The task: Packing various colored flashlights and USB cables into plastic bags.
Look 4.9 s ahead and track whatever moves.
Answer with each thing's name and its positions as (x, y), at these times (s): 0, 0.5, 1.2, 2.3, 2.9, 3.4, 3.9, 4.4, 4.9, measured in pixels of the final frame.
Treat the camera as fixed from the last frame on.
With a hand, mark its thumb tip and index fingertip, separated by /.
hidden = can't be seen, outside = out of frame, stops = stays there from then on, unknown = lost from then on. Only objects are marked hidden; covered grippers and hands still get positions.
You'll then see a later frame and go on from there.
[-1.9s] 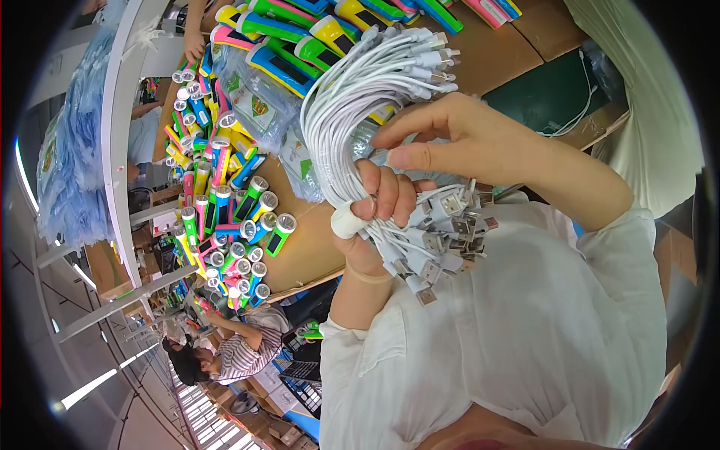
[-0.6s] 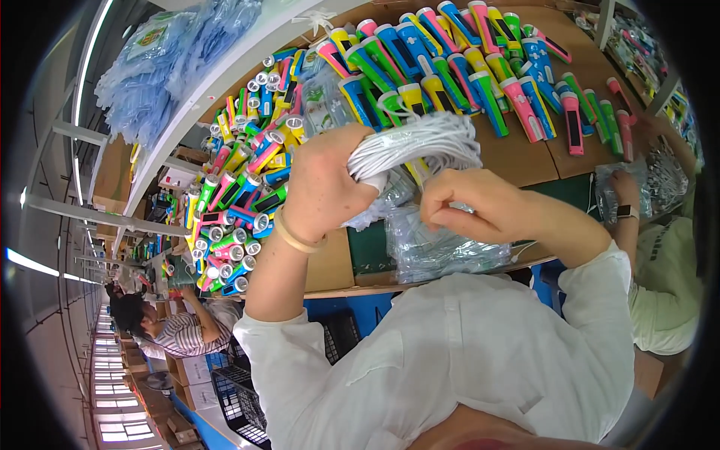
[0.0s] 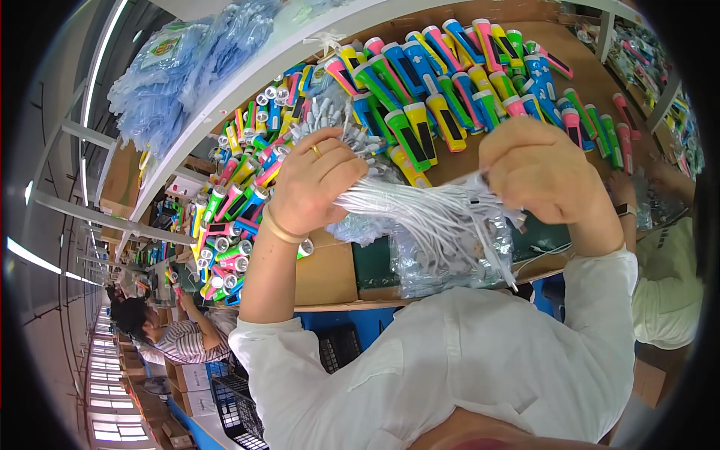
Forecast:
bundle of white USB cables: (394, 202) (424, 220) (399, 182) (583, 226) (537, 235) stops
bundle of white USB cables: hidden hidden hidden hidden outside outside outside (430, 204) (446, 234)
left hand: (352, 189)/(361, 168) (381, 201)/(383, 180) (351, 159)/(354, 134) (531, 247)/(537, 242) (510, 257)/(535, 233) (460, 244)/(467, 221) (438, 250)/(440, 224) (426, 249)/(396, 179) (433, 247)/(436, 222)
right hand: (500, 212)/(505, 201) (447, 88)/(448, 97) (533, 118)/(534, 124) (540, 357)/(541, 356) (545, 215)/(543, 196) outside unknown

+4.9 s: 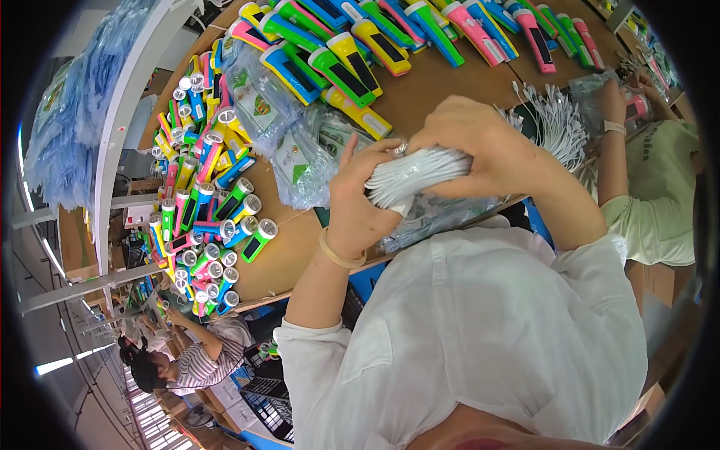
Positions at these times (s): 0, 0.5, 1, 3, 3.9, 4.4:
bundle of white USB cables: (416, 172) (385, 150) (376, 142) (368, 108) (556, 132) (537, 122)
left hand: (404, 192)/(400, 162) (402, 177)/(405, 155) (388, 178)/(392, 158) (298, 116)/(283, 81) (527, 144)/(529, 136) (457, 158)/(457, 126)
right hand: (438, 187)/(416, 151) (417, 165)/(416, 142) (432, 164)/(434, 151) (430, 49)/(422, 51) (573, 256)/(573, 255) (546, 241)/(549, 234)

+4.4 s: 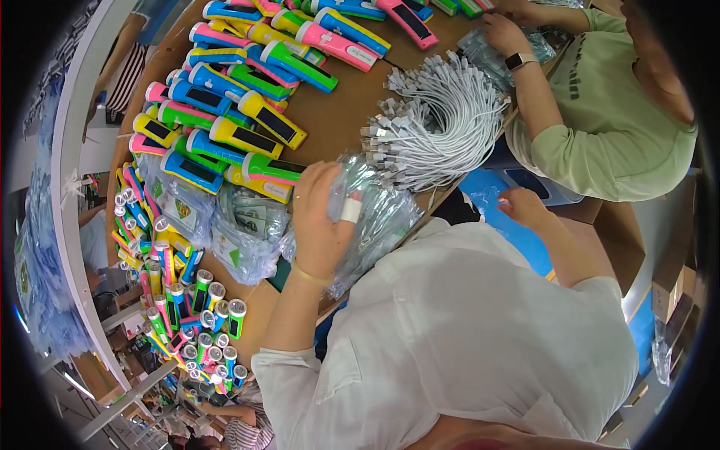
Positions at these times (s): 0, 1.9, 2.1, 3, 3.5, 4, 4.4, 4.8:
green and pink flashlight: (277, 171) (277, 171) (277, 171) (277, 171) (277, 171) (287, 165) (276, 203) (303, 262)
clear printed plastic bag: (369, 219) (329, 242) (329, 242) (325, 247) (332, 235) (336, 226) (343, 238) (344, 244)
left hand: (352, 198)/(337, 169) (322, 225)/(314, 216) (321, 227)/(314, 220) (309, 253)/(300, 247) (319, 254)/(313, 248) (345, 258)/(342, 253) (339, 258)/(331, 255) (327, 256)/(306, 241)
right hand: (500, 210)/(500, 201) (326, 213)/(320, 209) (329, 211)/(322, 208) (322, 225)/(310, 232) (344, 198)/(339, 196) (291, 181)/(289, 152) (294, 246)/(280, 208) (323, 261)/(293, 241)

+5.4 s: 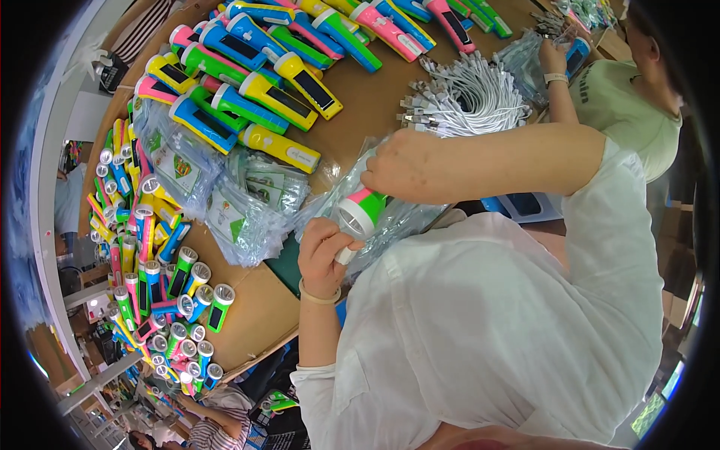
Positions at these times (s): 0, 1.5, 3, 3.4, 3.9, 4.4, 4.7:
green and pink flashlight: (367, 206) (382, 198) (367, 212) (364, 224) (380, 214) (412, 120) outside
clear printed plastic bag: (380, 208) (382, 198) (360, 205) (355, 214) (364, 207) (391, 111) outside
single white USB cable: hidden (542, 19) (368, 191) (367, 197) (367, 204) (396, 79) hidden
left hand: (363, 241)/(345, 236) (356, 233)/(344, 228) (338, 241)/(326, 239) (340, 247)/(335, 238) (326, 234)/(319, 228) (335, 209)/(328, 199) (341, 210)/(337, 202)
right hand: (403, 194)/(385, 181) (584, 19)/(573, 21) (399, 184)/(402, 179) (356, 237)/(345, 224) (411, 171)/(405, 162) (440, 63)/(440, 65) outside

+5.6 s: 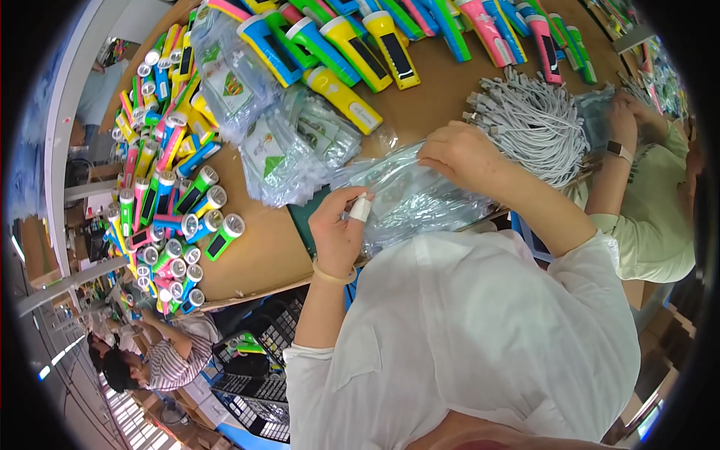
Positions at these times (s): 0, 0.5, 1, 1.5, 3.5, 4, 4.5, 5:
pink and blue flashlight: (544, 47) (544, 47) (541, 33) (508, 45) (433, 189) (432, 192) (420, 195) (406, 212)
clear printed plastic bag: (416, 191) (415, 193) (424, 185) (420, 184) (431, 186) (427, 185) (418, 185) (411, 199)
single white USB cable: hidden hidden hidden hidden (553, 92) (542, 123) (433, 175) hidden
left hand: (368, 198)/(364, 188) (365, 207)/(362, 196) (378, 224)/(383, 216) (397, 234)/(407, 225) (382, 202)/(377, 196) (385, 201)/(377, 196) (377, 200)/(366, 193) (375, 207)/(374, 198)
right hand: (423, 167)/(419, 159) (399, 190)/(382, 192) (507, 46)/(515, 31) (501, 39)/(505, 24) (601, 108)/(594, 116) (555, 123)/(559, 138) (457, 174)/(469, 173) (392, 207)/(390, 193)

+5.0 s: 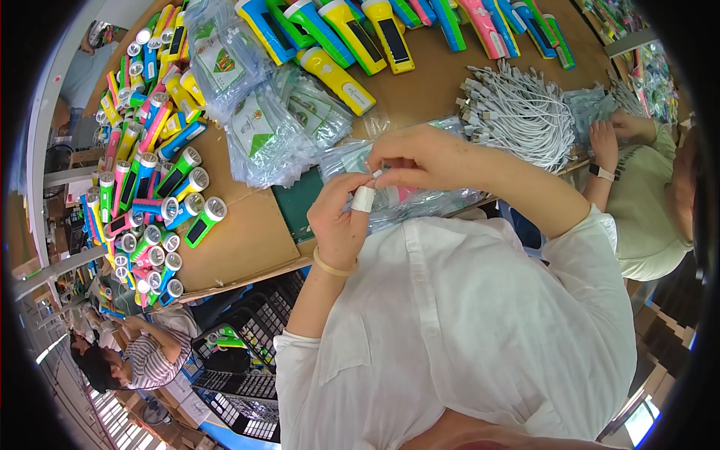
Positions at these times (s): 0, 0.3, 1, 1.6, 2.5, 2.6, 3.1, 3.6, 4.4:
pink and blue flashlight: (399, 191) (421, 185) (412, 182) (419, 182) (433, 177) (434, 177) (429, 179) (495, 50) hidden
clear printed plastic bag: (405, 178) (403, 170) (400, 170) (406, 168) (419, 159) (419, 161) (413, 157) (495, 38) hidden
left hand: (366, 187)/(366, 177) (355, 199)/(354, 193) (340, 193)/(335, 188) (351, 197)/(347, 193) (410, 179)/(413, 169) (411, 180)/(414, 170) (409, 183)/(411, 176) (377, 149)/(376, 145) (379, 148)/(384, 134)
right hand: (385, 186)/(382, 171) (436, 176)/(439, 166) (427, 181)/(426, 170) (448, 171)/(447, 163) (448, 168)/(449, 161) (442, 174)/(441, 164) (449, 176)/(451, 168) (540, 32)/(538, 36) (411, 138)/(408, 127)

